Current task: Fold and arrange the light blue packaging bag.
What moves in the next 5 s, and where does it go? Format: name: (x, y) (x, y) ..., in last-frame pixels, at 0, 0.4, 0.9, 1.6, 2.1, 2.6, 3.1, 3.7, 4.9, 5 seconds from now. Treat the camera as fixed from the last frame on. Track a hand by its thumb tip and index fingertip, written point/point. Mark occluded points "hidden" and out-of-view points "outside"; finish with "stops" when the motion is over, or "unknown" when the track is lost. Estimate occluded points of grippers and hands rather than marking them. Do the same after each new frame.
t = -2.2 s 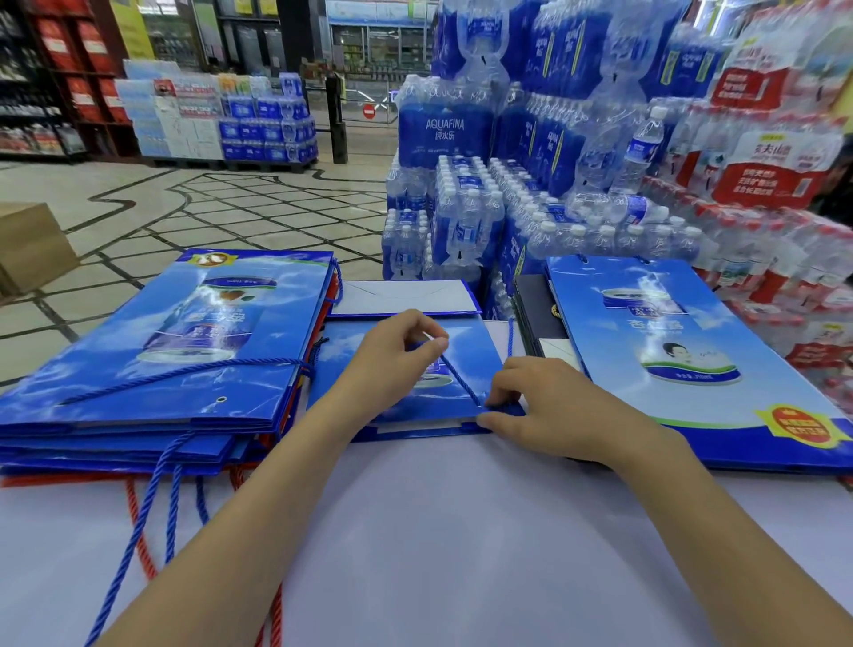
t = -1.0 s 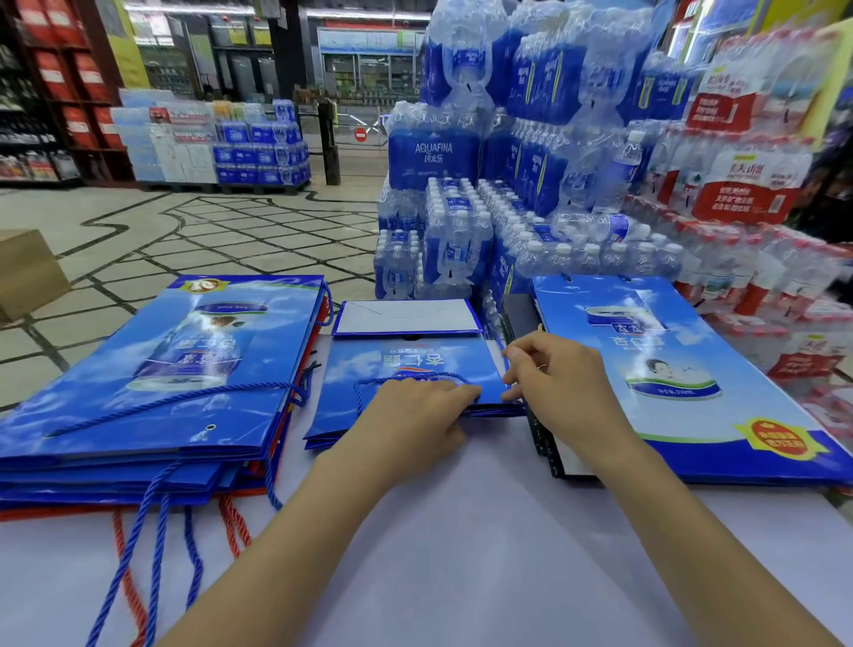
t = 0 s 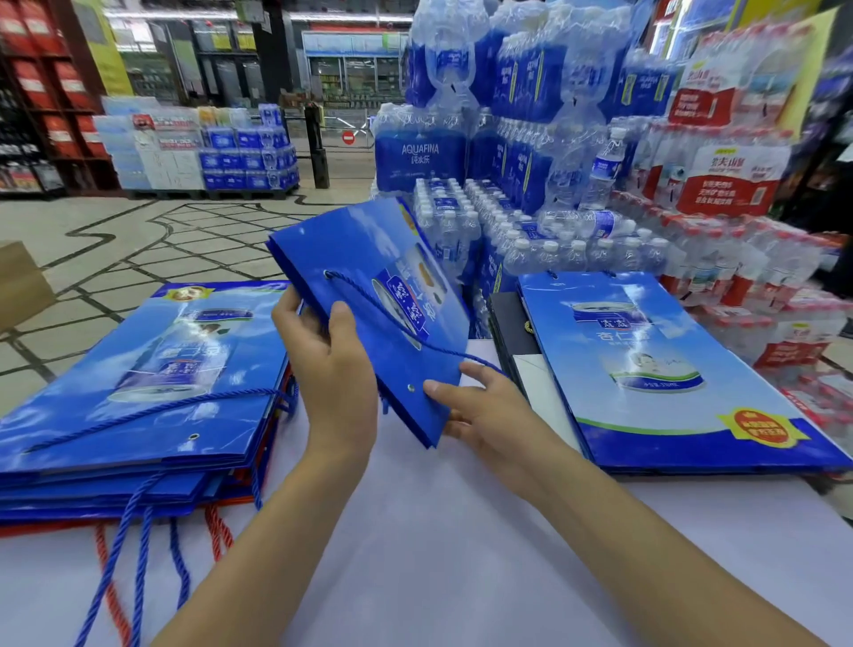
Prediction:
light blue paper bag with rope handles: (389, 304) (422, 346) (393, 375) (380, 378) stops
left hand: (337, 305)/(318, 280) (362, 306)/(338, 324) (428, 388)/(412, 369) (431, 417)/(452, 382) (426, 402)/(410, 407) (395, 410)/(430, 404) (406, 409)/(436, 411) (433, 402)/(439, 402) (442, 419)/(457, 419) (440, 418)/(452, 418)
right hand: (423, 386)/(449, 365) (502, 367)/(493, 339) (495, 406)/(458, 377) (455, 414)/(467, 422) (460, 416)/(451, 402) (452, 407)/(450, 401) (446, 411)/(450, 412) (447, 412)/(453, 421) (454, 445)/(462, 441) (455, 437)/(467, 437)

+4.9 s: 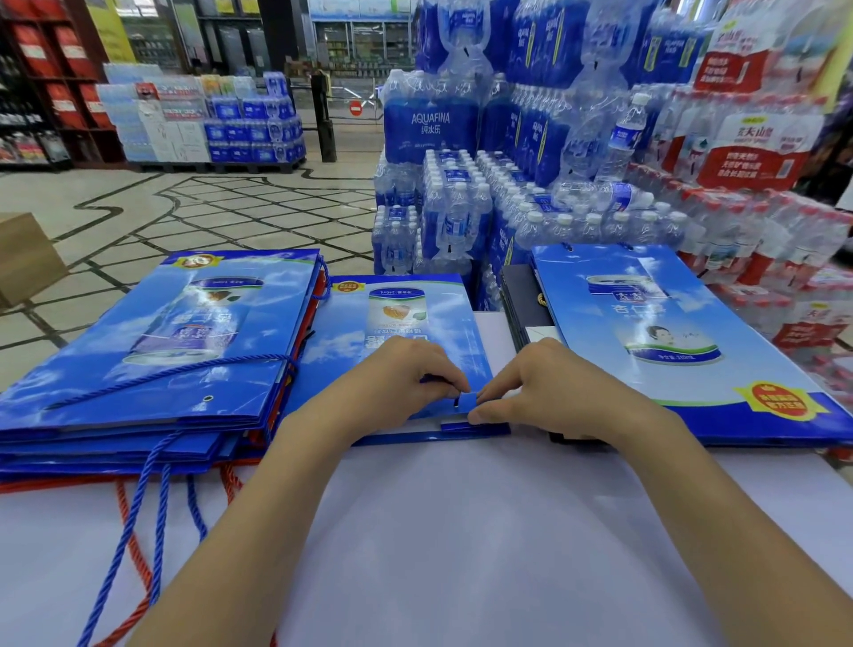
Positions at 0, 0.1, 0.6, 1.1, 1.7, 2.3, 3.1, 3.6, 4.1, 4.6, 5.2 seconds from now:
light blue paper bag with rope handles: (397, 347) (395, 347) (398, 341) (399, 341) (399, 347) (401, 350) (407, 347) (407, 351) (413, 352) (410, 352) (415, 334)
left hand: (452, 387)/(467, 387) (450, 387)/(462, 387) (446, 366)/(462, 362) (439, 361)/(452, 368) (446, 376)/(457, 381) (448, 378)/(466, 384) (448, 374)/(458, 391) (446, 361)/(437, 365) (379, 314)/(400, 314) (395, 358)/(350, 345) (391, 341)/(347, 340)
right hand: (465, 412)/(472, 409) (466, 404)/(477, 405) (468, 365)/(484, 366) (469, 377)/(478, 388) (464, 390)/(478, 396) (466, 376)/(480, 380) (456, 387)/(504, 396) (449, 384)/(515, 398) (472, 368)/(495, 379) (489, 382)/(493, 375) (474, 340)/(499, 315)

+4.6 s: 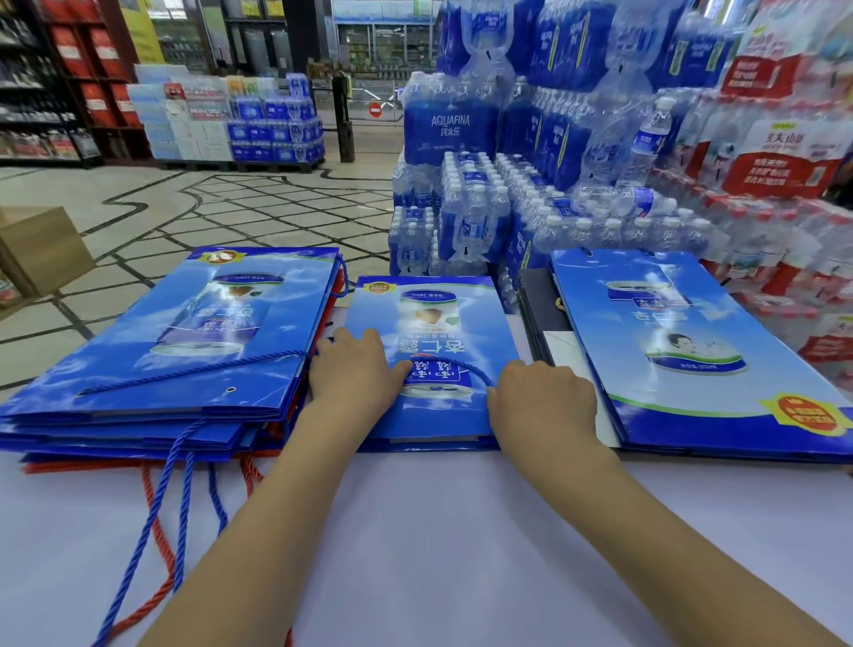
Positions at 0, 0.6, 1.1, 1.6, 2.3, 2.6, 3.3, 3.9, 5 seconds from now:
light blue paper bag with rope handles: (429, 351) (432, 334) (432, 328) (535, 173) (692, 343) (690, 338) (687, 338) (693, 334) (693, 334)
light blue paper bag with rope handles: (217, 316) (217, 316) (217, 316) (217, 316) (217, 316) (217, 316) (217, 316) (217, 316) (275, 291)
left hand: (412, 357)/(368, 343) (408, 340)/(365, 338) (407, 334)/(369, 329) (475, 252)/(451, 250) (622, 360)/(589, 372) (614, 356)/(590, 371) (614, 356)/(597, 379) (204, 286)/(215, 285) (159, 308)/(131, 350)
right hand: (506, 384)/(510, 378) (492, 341)/(517, 318) (482, 356)/(513, 308) (653, 228)/(677, 157) (817, 407)/(827, 385) (818, 389)/(809, 389) (817, 361)/(825, 347) (313, 315)/(335, 311) (365, 317)/(370, 342)

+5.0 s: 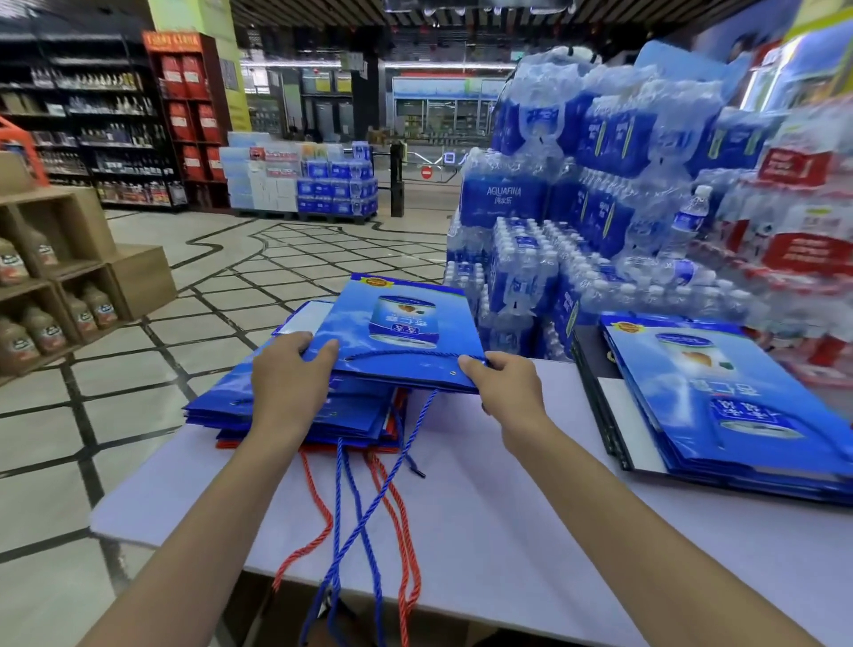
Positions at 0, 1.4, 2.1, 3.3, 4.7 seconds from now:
light blue paper bag with rope handles: (399, 331) (495, 365) (507, 389) stops
left hand: (330, 337)/(313, 364) (437, 380)/(414, 379) (521, 430)/(532, 403) (461, 400)/(471, 371) (553, 437)/(554, 443)
right hand: (465, 354)/(468, 373) (566, 384)/(577, 396) (567, 420)/(599, 444) (552, 425)/(559, 432) (573, 481)/(561, 440)

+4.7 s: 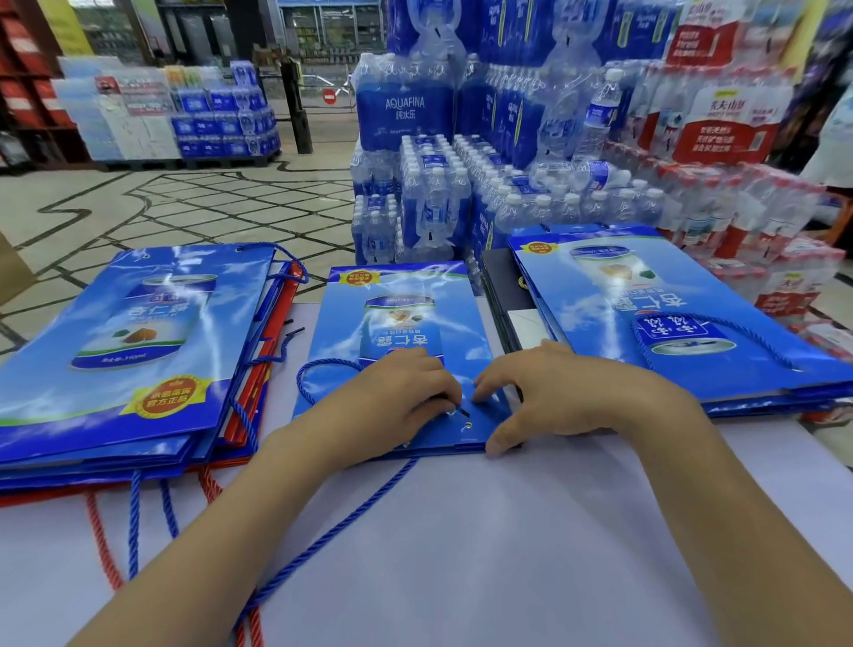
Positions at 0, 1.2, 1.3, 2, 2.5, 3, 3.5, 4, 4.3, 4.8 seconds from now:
light blue paper bag with rope handles: (399, 344) (403, 331) (397, 328) (378, 327) (372, 329) (373, 328) (371, 328) (370, 331) (369, 325) (355, 293)
left hand: (453, 399)/(457, 405) (441, 376)/(466, 359) (435, 367)/(459, 355) (429, 363)/(437, 376) (420, 369)/(442, 376) (424, 367)/(444, 371) (423, 369)/(423, 383) (403, 339)/(410, 329) (440, 410)/(444, 358) (404, 310)/(405, 275)
right hand: (479, 452)/(466, 398) (468, 356)/(481, 345) (460, 347)/(472, 344) (450, 369)/(471, 379) (435, 362)/(448, 364) (439, 364)/(459, 379) (436, 367)/(452, 374) (434, 395)/(458, 388) (461, 368)/(460, 364) (448, 347)/(442, 321)

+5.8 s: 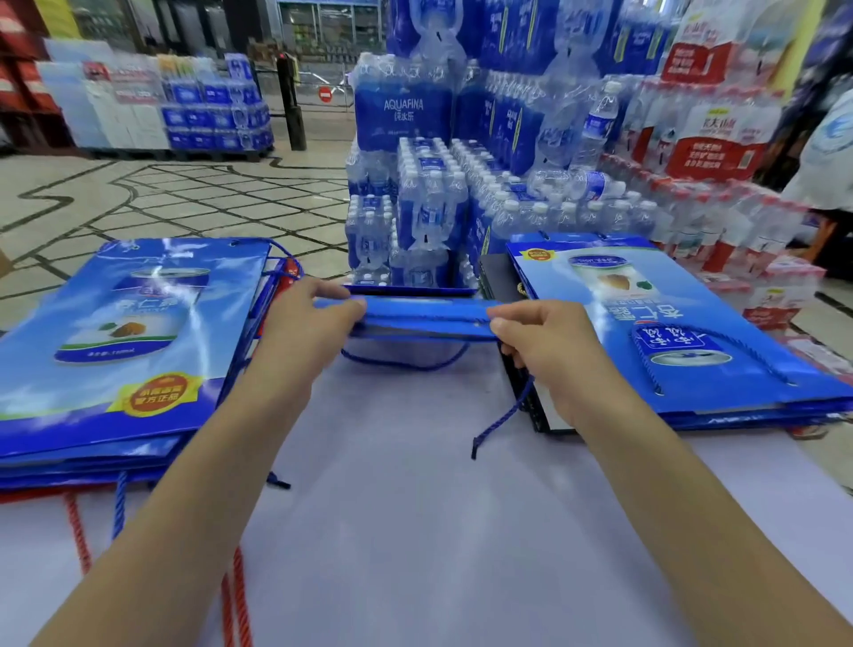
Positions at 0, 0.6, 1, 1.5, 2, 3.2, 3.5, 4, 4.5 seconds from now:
light blue paper bag with rope handles: (411, 311) (376, 335) (378, 335) (372, 337) stops
left hand: (361, 300)/(346, 287) (407, 380)/(391, 382) (351, 370)/(362, 329) (389, 380)/(372, 381) (371, 389)/(375, 368) (418, 377)/(421, 385) (420, 376)/(427, 384) (418, 364)/(440, 345) (422, 362)/(425, 379)
right hand: (495, 323)/(485, 313) (463, 375)/(474, 376) (456, 366)/(446, 367) (463, 369)/(474, 379) (451, 357)/(463, 351) (440, 411)/(441, 386) (441, 399)/(447, 397) (449, 342)/(461, 339) (438, 366)/(451, 371)

